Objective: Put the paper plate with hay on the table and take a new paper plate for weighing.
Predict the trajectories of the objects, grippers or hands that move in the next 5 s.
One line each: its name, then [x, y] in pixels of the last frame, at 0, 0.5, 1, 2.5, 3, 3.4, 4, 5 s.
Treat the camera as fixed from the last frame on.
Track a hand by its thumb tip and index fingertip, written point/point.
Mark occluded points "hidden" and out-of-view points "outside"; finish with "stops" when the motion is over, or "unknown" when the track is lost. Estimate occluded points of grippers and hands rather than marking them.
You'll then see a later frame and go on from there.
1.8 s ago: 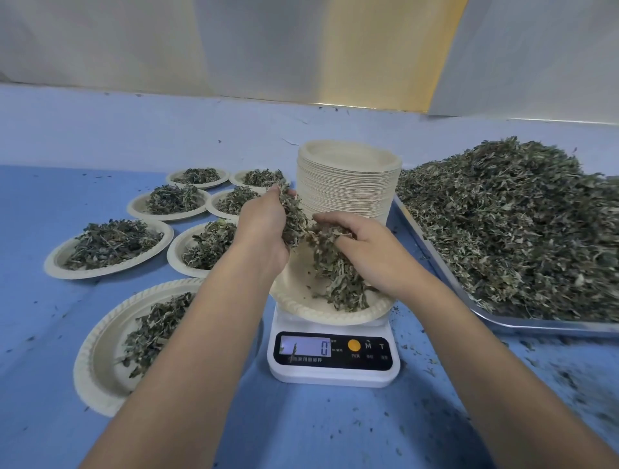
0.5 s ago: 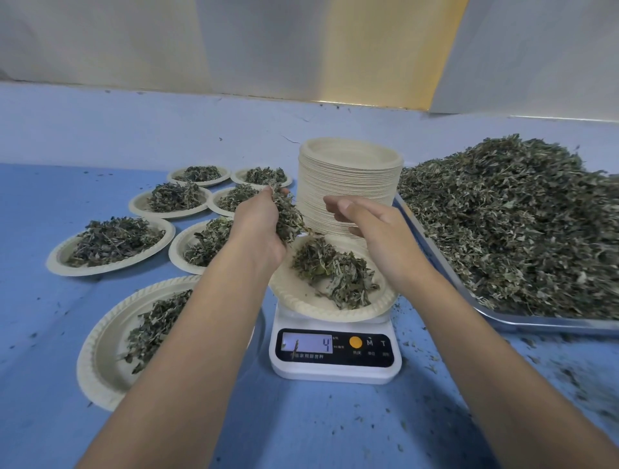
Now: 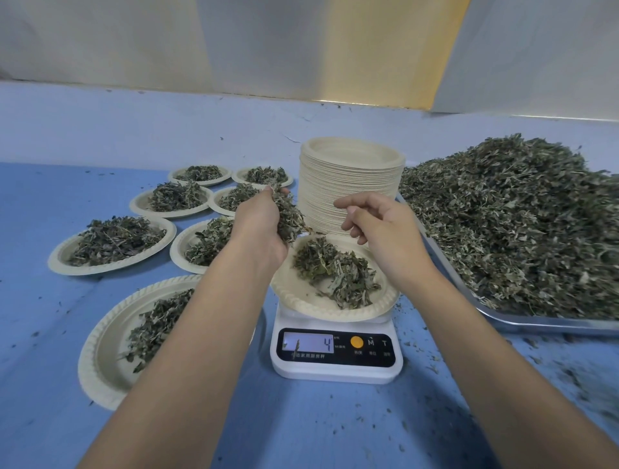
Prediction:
handful of dried hay: [287, 215] [311, 204] [302, 198] [323, 210] [307, 199] [297, 198] [308, 203] [305, 207]
left hand: [271, 194]/[289, 190] [295, 181]/[317, 187] [291, 184]/[314, 187] [313, 186]/[333, 195] [300, 183]/[321, 187] [290, 176]/[309, 179] [304, 175]/[320, 178] [302, 180]/[319, 183]
right hand: [353, 209]/[335, 203] [306, 219]/[310, 199] [338, 208]/[344, 197] [333, 216]/[332, 211] [343, 218]/[341, 238] [337, 212]/[327, 220] [310, 237]/[313, 226] [331, 216]/[328, 201]

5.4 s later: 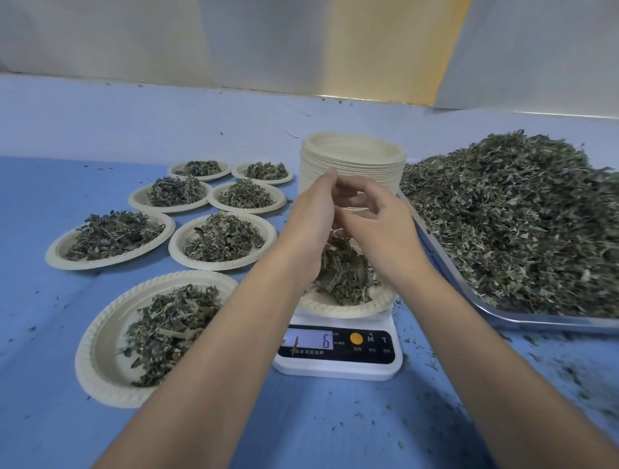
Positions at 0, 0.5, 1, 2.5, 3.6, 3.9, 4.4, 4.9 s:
handful of dried hay: [335, 227] [333, 249] [333, 249] [333, 249] hidden hidden hidden hidden
small tuft of dried hay: hidden hidden hidden hidden [459, 263] [474, 247] [391, 178] [342, 207]
left hand: [332, 172]/[359, 191] [319, 164]/[345, 184] [311, 169]/[336, 175] [331, 182]/[352, 182] [429, 212]/[454, 212] [414, 205]/[429, 204] [359, 172]/[381, 176] [349, 179]/[360, 179]
right hand: [326, 209]/[329, 178] [361, 200]/[350, 202] [362, 204]/[344, 207] [366, 200]/[352, 193] [465, 265]/[447, 268] [471, 239]/[468, 233] [394, 167]/[401, 155] [339, 201]/[342, 186]

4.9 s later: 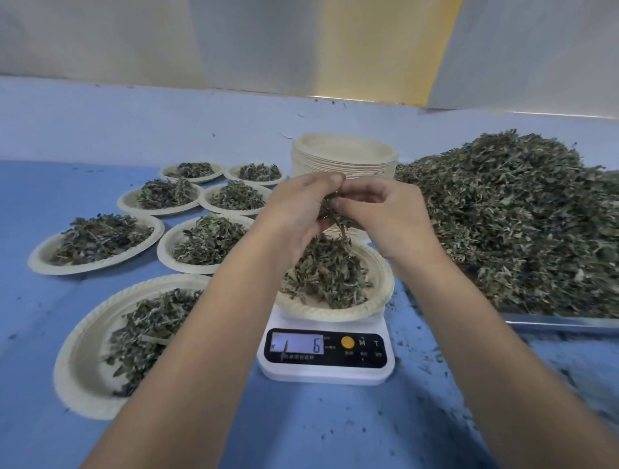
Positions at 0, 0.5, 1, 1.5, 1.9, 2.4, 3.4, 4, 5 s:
small tuft of dried hay: [332, 208] [336, 213] [343, 217] [347, 204] [337, 209] [344, 210] [493, 232] hidden hidden
left hand: [340, 180]/[350, 179] [324, 203]/[340, 189] [330, 198]/[344, 193] [323, 192]/[337, 184] [334, 195]/[348, 186] [341, 199]/[358, 192] [498, 227]/[489, 212] [495, 229]/[509, 218] [287, 183]/[305, 169]
right hand: [329, 201]/[332, 187] [345, 208]/[342, 199] [345, 208]/[344, 205] [350, 189]/[350, 185] [342, 192]/[339, 181] [373, 188]/[362, 173] [502, 219]/[489, 213] [497, 229]/[482, 216] [325, 219]/[317, 212]

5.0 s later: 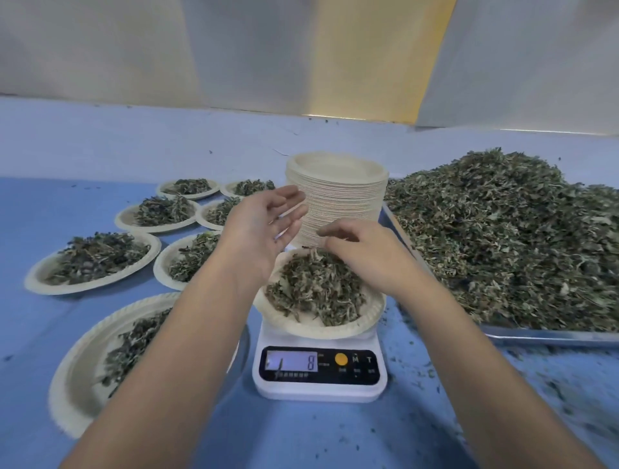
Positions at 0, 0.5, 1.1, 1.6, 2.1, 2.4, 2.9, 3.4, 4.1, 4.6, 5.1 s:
small clump of dried hay: [329, 253] [331, 255] [318, 221] [284, 226] [278, 225] [279, 225] [306, 237] [317, 244] [285, 219] [271, 215] [273, 214]
left hand: [281, 204]/[299, 190] [285, 209]/[301, 194] [312, 205]/[343, 207] [284, 200]/[293, 202] [276, 199]/[286, 200] [276, 198]/[287, 200] [296, 214]/[315, 218] [327, 211]/[336, 211] [284, 196]/[292, 192] [263, 196]/[269, 185] [267, 204]/[273, 189]
right hand: [318, 237]/[311, 230] [320, 257]/[315, 248] [318, 214]/[314, 189] [331, 223]/[324, 213] [301, 301]/[298, 268] [313, 285]/[307, 276] [328, 218]/[330, 211] [317, 228]/[315, 219] [324, 223]/[322, 201] [318, 232]/[316, 232] [327, 226]/[324, 237]

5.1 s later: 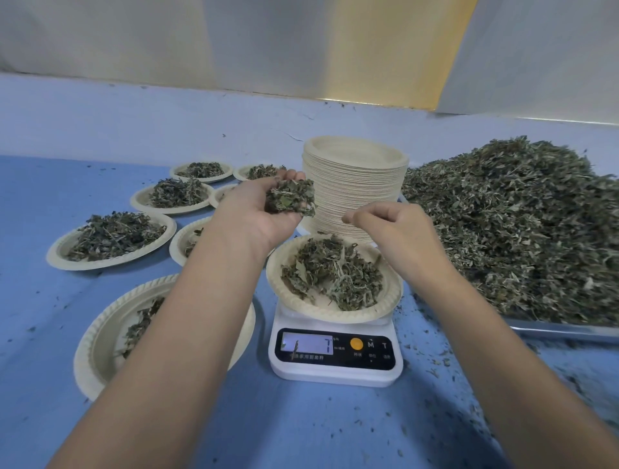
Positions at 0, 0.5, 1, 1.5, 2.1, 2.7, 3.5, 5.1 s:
paper plate with hay: [335, 278] [335, 278] [335, 278] [335, 278] [335, 278] [335, 278] [335, 278] [205, 254]
small clump of dried hay: [291, 196] [321, 216] [323, 218] [381, 203] [492, 242] [502, 230] hidden hidden
left hand: [286, 187]/[293, 171] [334, 198]/[340, 190] [330, 194]/[340, 191] [382, 186]/[392, 181] [482, 228]/[495, 226] [490, 249]/[491, 213] [308, 204]/[324, 182] [161, 225]/[172, 206]
right hand: [347, 210]/[342, 221] [318, 220]/[316, 199] [327, 211]/[322, 200] [384, 199]/[383, 185] [497, 237]/[492, 225] [504, 242]/[511, 215] [396, 219]/[388, 204] [191, 185]/[188, 191]

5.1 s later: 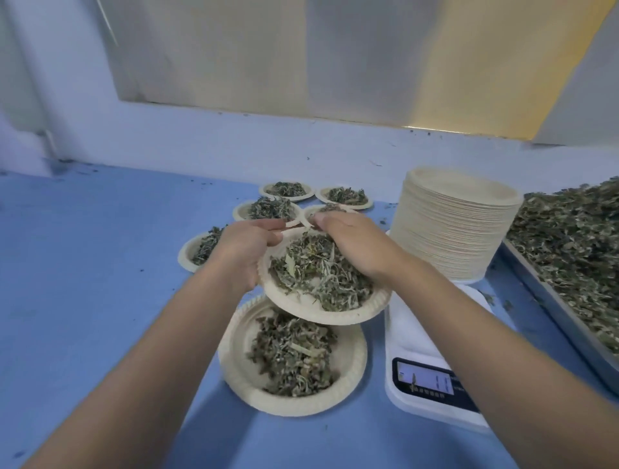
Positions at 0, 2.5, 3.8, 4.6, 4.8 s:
paper plate with hay: [324, 275] [155, 324] stops
empty paper plate: [464, 187] [464, 187] [468, 162] [452, 234] [447, 255]
left hand: [278, 242]/[290, 227] [351, 179]/[373, 165] [408, 205]/[429, 195] [403, 214]/[405, 204] [402, 220]/[413, 219]
right hand: [315, 210]/[305, 214] [346, 206]/[340, 210] [466, 184]/[446, 176] [528, 223]/[531, 192] [521, 244]/[521, 226]

